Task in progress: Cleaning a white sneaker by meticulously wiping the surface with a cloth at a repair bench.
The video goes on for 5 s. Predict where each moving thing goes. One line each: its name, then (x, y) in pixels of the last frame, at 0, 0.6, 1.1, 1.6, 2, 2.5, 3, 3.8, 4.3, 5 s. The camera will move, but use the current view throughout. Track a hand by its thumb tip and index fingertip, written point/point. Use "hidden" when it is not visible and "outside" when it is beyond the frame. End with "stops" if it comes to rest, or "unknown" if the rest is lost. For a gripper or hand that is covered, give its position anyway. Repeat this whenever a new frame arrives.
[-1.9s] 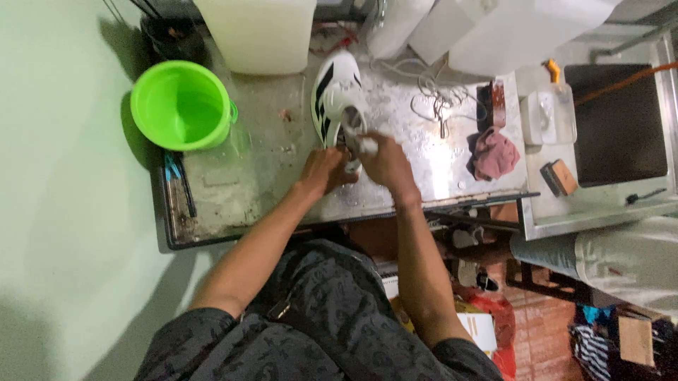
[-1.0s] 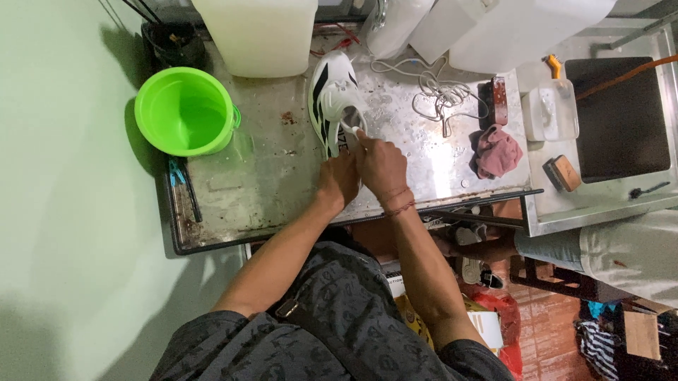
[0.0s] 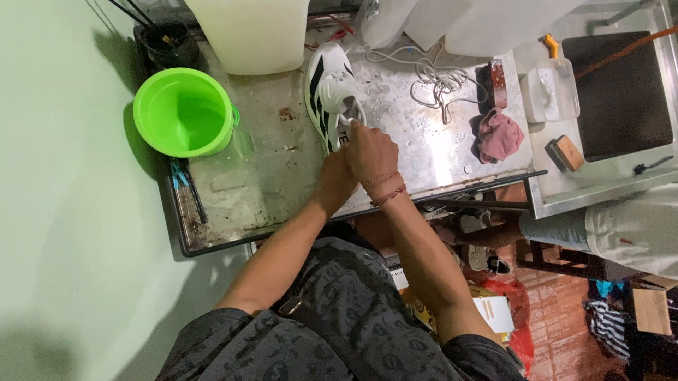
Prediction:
white long-handled cleaning brush: (347, 122) (351, 129) (355, 143) (351, 130) (356, 138) (348, 143) (348, 138) (346, 127) (347, 142) (344, 141)
left hand: (356, 165)/(353, 163) (357, 174)/(351, 153) (356, 168)/(353, 152) (353, 162)/(350, 167) (352, 171)/(348, 151) (337, 173)/(331, 164) (332, 175)/(330, 164) (342, 167)/(334, 159) (350, 162)/(343, 154) (347, 159)/(342, 146)
right hand: (349, 147)/(354, 132) (355, 141)/(357, 147) (367, 161)/(367, 163) (351, 151)/(359, 146) (365, 159)/(365, 155) (360, 167)/(357, 160) (361, 168)/(358, 160) (353, 157)/(353, 154) (359, 171)/(360, 170) (346, 169)/(346, 167)

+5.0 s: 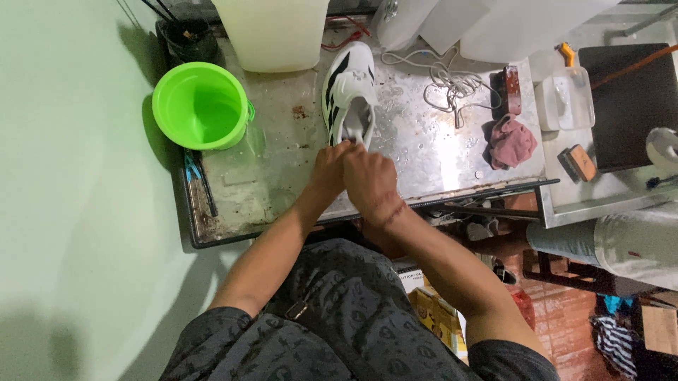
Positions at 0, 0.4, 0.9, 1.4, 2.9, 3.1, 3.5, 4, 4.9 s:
white long-handled cleaning brush: (356, 139) (362, 116) (362, 129) (361, 128) (355, 113) (356, 126) (354, 120) (353, 114) (358, 105)
left hand: (357, 159)/(353, 145) (352, 158)/(352, 157) (355, 165)/(354, 147) (359, 167)/(361, 148) (359, 165)/(359, 146) (358, 169)/(355, 146) (374, 172)/(361, 147) (371, 165)/(357, 136) (313, 181)/(298, 145)
right hand: (357, 167)/(357, 165) (361, 140)/(364, 138) (365, 160)/(365, 145) (357, 153)/(362, 144) (359, 138)/(360, 129) (357, 158)/(360, 157) (349, 144)/(356, 143) (336, 152)/(341, 147) (341, 124)/(347, 119)

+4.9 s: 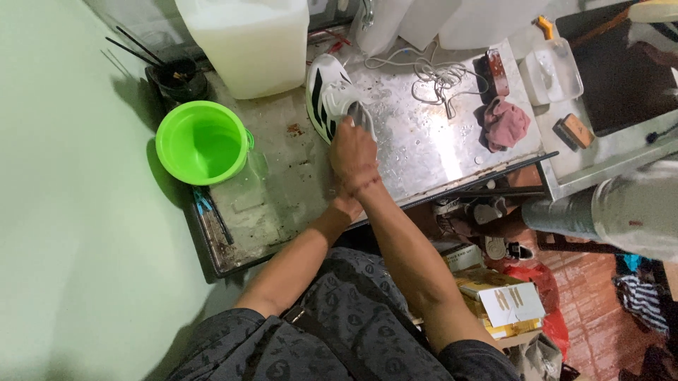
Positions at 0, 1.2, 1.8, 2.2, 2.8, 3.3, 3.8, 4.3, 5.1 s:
white long-handled cleaning brush: (351, 119) hidden (361, 143) (360, 140) (359, 139) (363, 124) (357, 113) (363, 128) (372, 139)
left hand: (320, 198)/(300, 166) (371, 171)/(352, 149) (361, 170)/(359, 154) (364, 165)/(360, 151) (367, 165)/(359, 150) (365, 163)/(359, 148) (361, 169)/(355, 148) (359, 167)/(357, 151) (371, 165)/(362, 149)
right hand: (338, 139)/(343, 133) (347, 134)/(346, 129) (369, 163)/(367, 152) (372, 159)/(367, 148) (374, 161)/(373, 159) (360, 142)/(362, 140) (361, 139)/(356, 127) (364, 157)/(360, 148) (375, 155)/(371, 153)

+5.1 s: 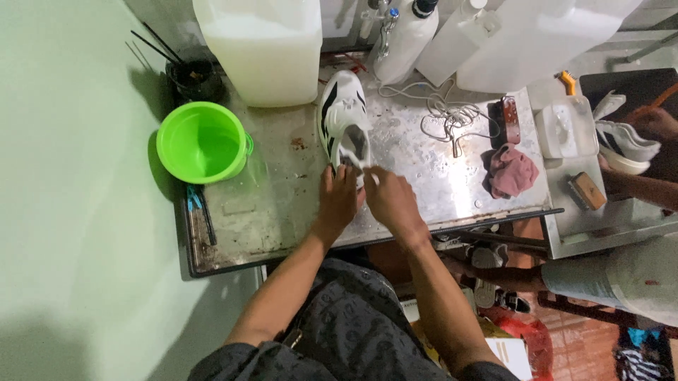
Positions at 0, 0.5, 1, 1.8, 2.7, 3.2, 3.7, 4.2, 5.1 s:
white sneaker with black stripes: (344, 126) (331, 124) (336, 123) (337, 125) (331, 121) (335, 126) (334, 120) (338, 125) (339, 119)
white long-handled cleaning brush: (359, 164) (347, 146) (351, 162) (359, 163) (347, 142) (349, 144) (346, 141) (342, 138) (350, 141)
right hand: (360, 181)/(357, 178) (348, 163)/(349, 160) (356, 179)/(355, 175) (354, 173)/(354, 165) (343, 151)/(340, 143) (337, 132)/(336, 131) (330, 134)/(327, 135) (334, 157)/(337, 143) (343, 150)/(345, 139)

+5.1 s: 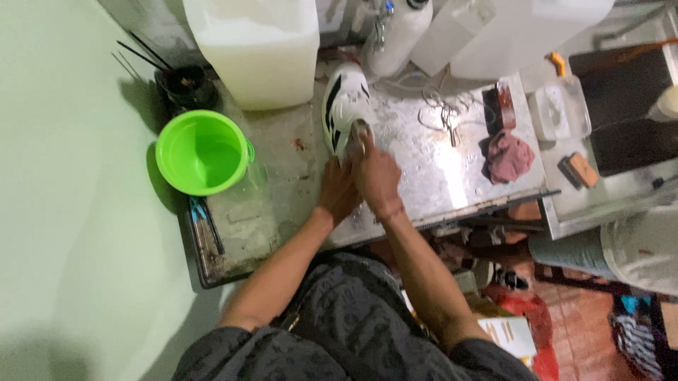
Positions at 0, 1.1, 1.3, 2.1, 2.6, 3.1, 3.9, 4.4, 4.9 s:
white sneaker with black stripes: (349, 116) (349, 116) (345, 112) (347, 112) (348, 120) (352, 120) (358, 127) (355, 122) (353, 120)
white long-handled cleaning brush: (362, 140) (363, 151) (366, 141) (368, 152) (375, 161) (372, 145) (377, 165) (370, 158) (380, 159)
left hand: (361, 187)/(359, 170) (356, 176)/(357, 158) (368, 179)/(360, 165) (365, 176)/(362, 164) (373, 186)/(370, 166) (371, 183)/(366, 166) (383, 185)/(365, 170) (379, 178)/(364, 169) (376, 181)/(361, 166)
right hand: (356, 150)/(357, 138) (357, 160)/(356, 151) (357, 152)/(354, 147) (364, 166)/(362, 157) (370, 172)/(368, 160) (369, 159)/(365, 140) (387, 178)/(375, 178) (379, 168)/(373, 170) (393, 178)/(396, 176)

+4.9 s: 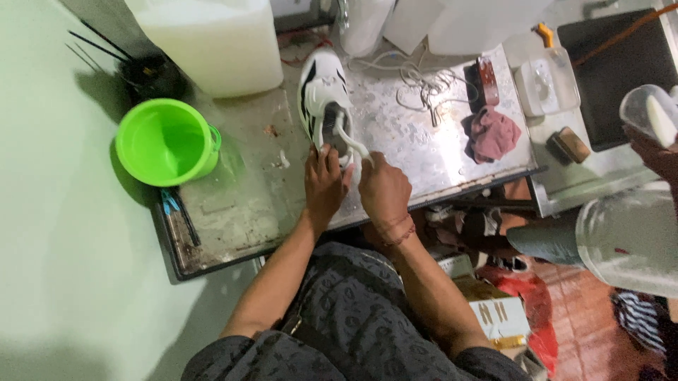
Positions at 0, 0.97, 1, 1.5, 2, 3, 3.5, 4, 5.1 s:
white long-handled cleaning brush: (353, 143) (333, 140) (332, 141) (329, 117) (329, 125) (349, 135) (348, 132) (348, 136) (346, 148)
left hand: (353, 166)/(336, 151) (348, 176)/(336, 153) (347, 177)/(336, 155) (355, 174)/(345, 143) (354, 173)/(339, 145) (357, 167)/(339, 155) (349, 165)/(341, 147) (333, 90)/(334, 91) (345, 162)/(338, 159)
right hand: (365, 162)/(370, 160) (333, 165)/(335, 145) (334, 170)/(337, 149) (325, 141)/(327, 121) (326, 153)/(328, 135) (360, 146)/(362, 144) (358, 135)/(355, 139) (350, 154)/(352, 150) (352, 175)/(352, 156)

